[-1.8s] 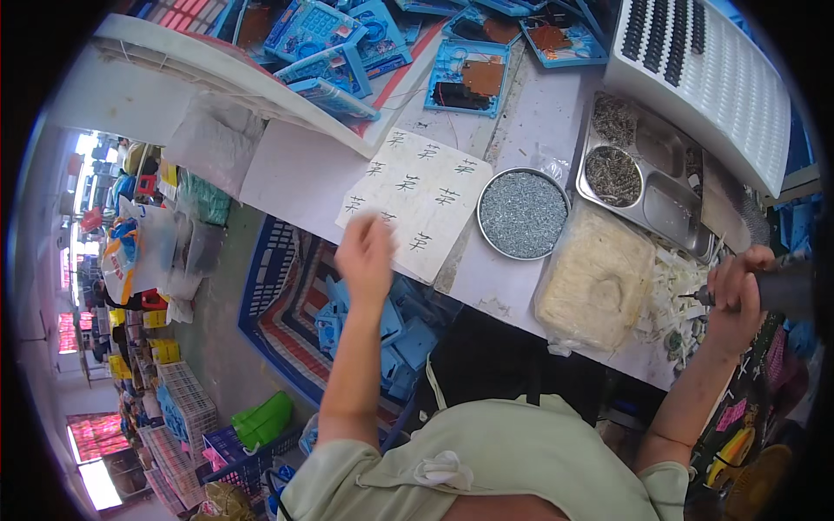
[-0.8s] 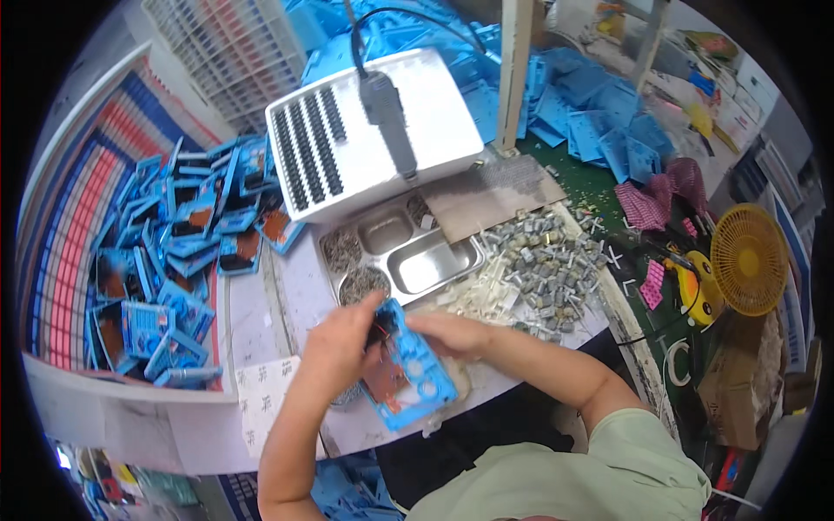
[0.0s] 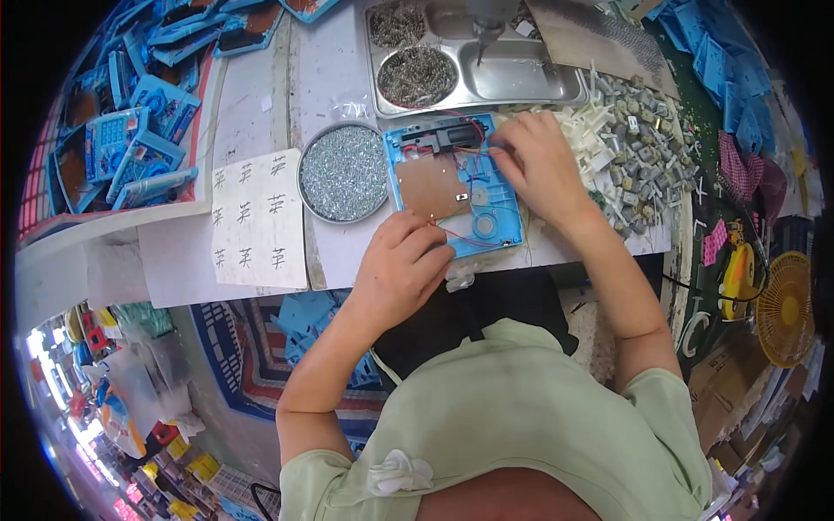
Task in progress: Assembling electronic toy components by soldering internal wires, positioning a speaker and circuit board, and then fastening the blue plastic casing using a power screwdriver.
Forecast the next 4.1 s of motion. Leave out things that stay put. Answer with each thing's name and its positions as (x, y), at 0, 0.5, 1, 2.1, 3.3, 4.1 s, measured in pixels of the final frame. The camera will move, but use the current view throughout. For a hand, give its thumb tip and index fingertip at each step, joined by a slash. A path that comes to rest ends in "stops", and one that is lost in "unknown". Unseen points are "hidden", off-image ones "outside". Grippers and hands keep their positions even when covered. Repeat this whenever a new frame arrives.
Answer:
left hand: (443, 268)/(451, 251) (453, 235)/(449, 218) (459, 217)/(456, 211) (448, 192)/(439, 187) (454, 210)/(454, 204) (401, 185)/(403, 181)
right hand: (501, 153)/(500, 141) (487, 182)/(499, 177) (518, 250)/(524, 248) (461, 276)/(462, 263) (462, 309)/(461, 301) (460, 312)/(459, 295)

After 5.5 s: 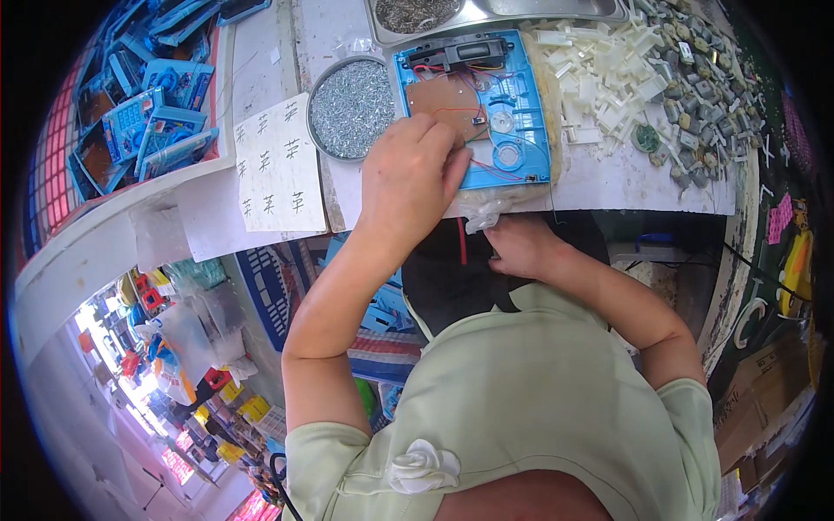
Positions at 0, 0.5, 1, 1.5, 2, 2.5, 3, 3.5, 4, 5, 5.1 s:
left hand: (463, 154)/(450, 149) (451, 147)/(452, 145) (454, 160)/(446, 149) (381, 148)/(365, 129) (439, 179)/(429, 173) (463, 124)/(458, 115) (453, 129)/(449, 124) (458, 134)/(453, 131) (450, 134)/(443, 130) (462, 147)/(447, 132) (453, 144)/(435, 118)
right hand: (495, 258)/(497, 237) (595, 256)/(602, 205) (435, 116)/(389, 96) (391, 120)/(375, 104) (484, 77)/(491, 70) (485, 71)/(494, 68) (474, 76)/(475, 81) (455, 77)/(452, 67) (530, 144)/(495, 123) (497, 149)/(498, 153) (500, 148)/(499, 152)

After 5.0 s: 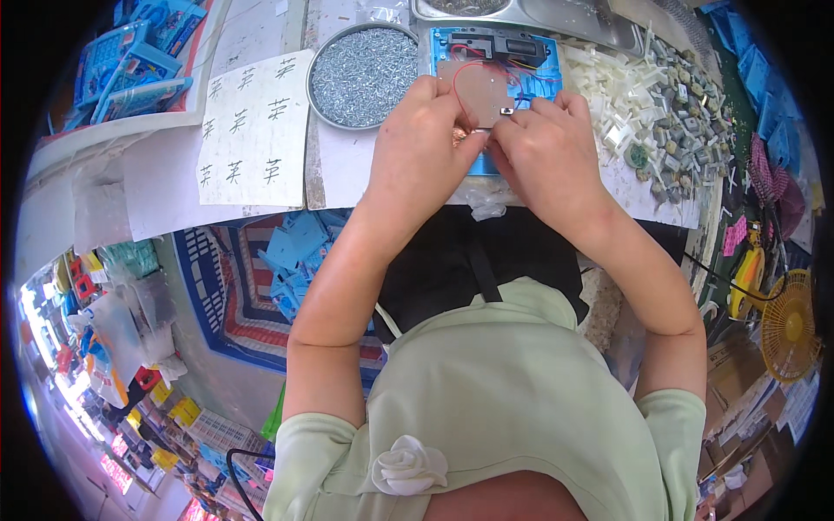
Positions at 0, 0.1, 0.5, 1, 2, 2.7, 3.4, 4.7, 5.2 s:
left hand: (475, 135)/(465, 116) (470, 129)/(458, 100) (456, 136)/(435, 102) (469, 164)/(462, 145) (498, 115)/(496, 104) (483, 112)/(472, 112) (478, 133)/(473, 117) (492, 139)/(482, 131) (489, 131)/(482, 122)
right hand: (510, 142)/(508, 147) (512, 142)/(509, 145) (507, 142)/(502, 141) (585, 204)/(586, 198) (504, 178)/(519, 172) (503, 161)/(512, 160) (542, 202)/(547, 192) (513, 146)/(522, 143) (507, 155)/(507, 144)

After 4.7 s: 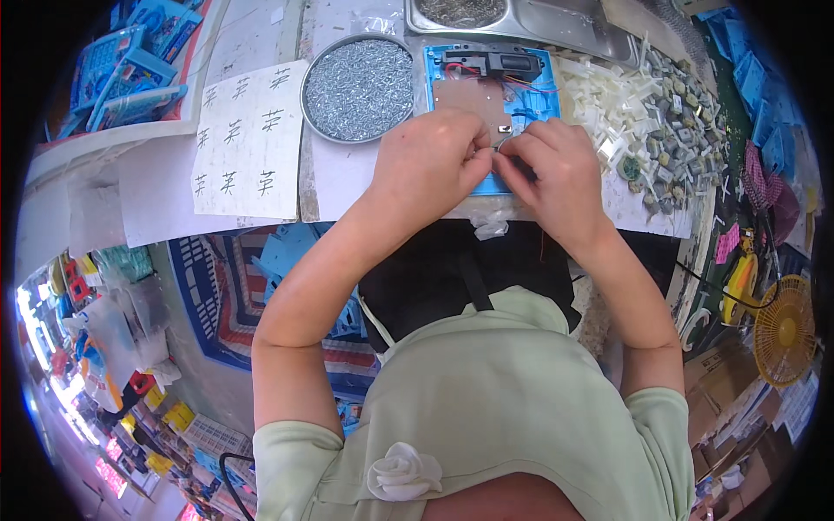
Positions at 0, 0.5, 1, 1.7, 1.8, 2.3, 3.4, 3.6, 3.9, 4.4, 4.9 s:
left hand: (484, 153)/(474, 146) (481, 145)/(474, 136) (483, 139)/(478, 132) (484, 136)/(477, 124) (483, 135)/(478, 122) (484, 141)/(486, 129) (402, 193)/(399, 185) (436, 251)/(427, 252) (449, 229)/(447, 207) (435, 219)/(434, 201) (441, 226)/(444, 208)
right hand: (505, 160)/(514, 158) (499, 170)/(499, 158) (525, 169)/(523, 152) (523, 171)/(512, 146) (523, 171)/(513, 147) (522, 174)/(515, 148) (470, 205)/(472, 170) (449, 217)/(445, 178) (452, 210)/(455, 179) (702, 47)/(703, 41) unknown

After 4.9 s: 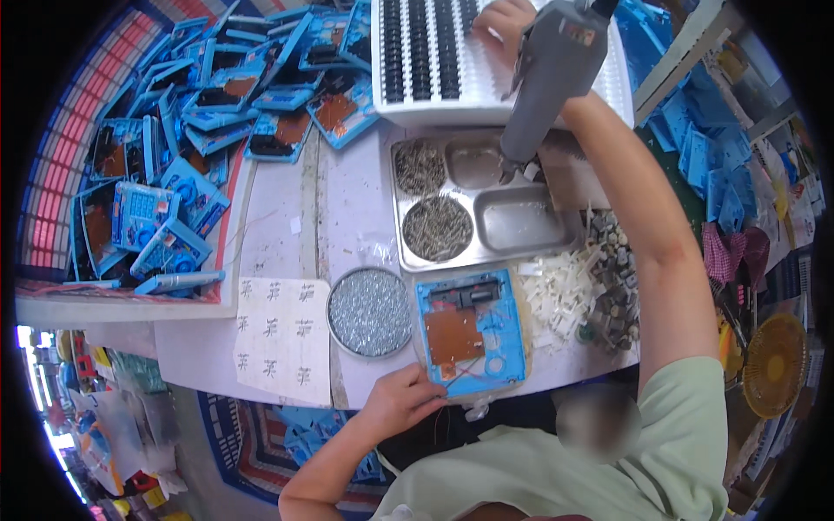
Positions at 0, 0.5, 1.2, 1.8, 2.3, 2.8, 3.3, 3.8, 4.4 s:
small white plastic latch: hidden hidden hidden hidden (601, 291) (596, 312) (598, 320) (588, 324) (539, 382)
left hand: (443, 403)/(443, 392) (443, 393)/(442, 380) (442, 394)/(442, 381) (436, 401)/(440, 385) (441, 194)/(433, 187) (511, 176)/(506, 176) (456, 185)/(461, 173) (515, 201)/(513, 199) (501, 384)/(513, 373)

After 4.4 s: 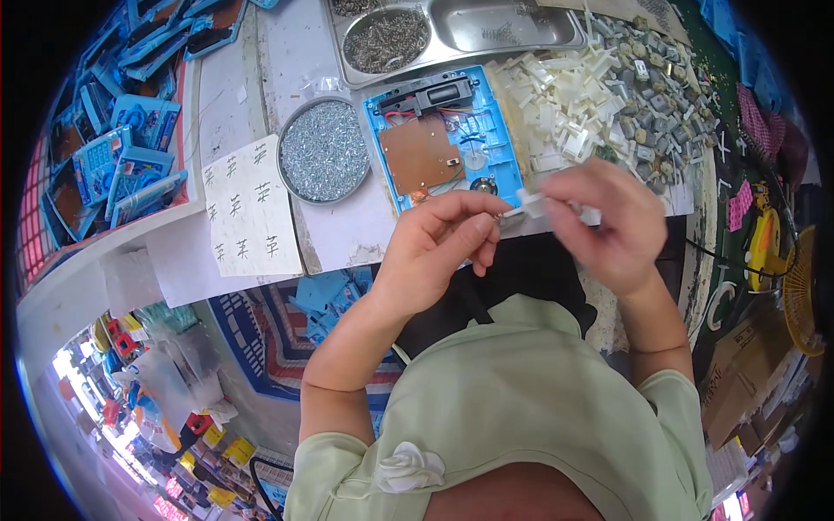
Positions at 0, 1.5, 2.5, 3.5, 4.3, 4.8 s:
small white plastic latch: (529, 204) (485, 158) stops
small silver motor: hidden hidden (688, 120) (653, 133) (690, 157) (682, 157)
left hand: (485, 220)/(503, 206) (450, 142)/(446, 135) (393, 151)/(396, 137) (660, 133)/(635, 144) (628, 4)/outside outside
right hand: (547, 200)/(547, 185) (512, 166)/(505, 146) (671, 118)/(681, 109) (647, 157)/(662, 126) (680, 176)/(691, 134) (673, 175)/(683, 136)

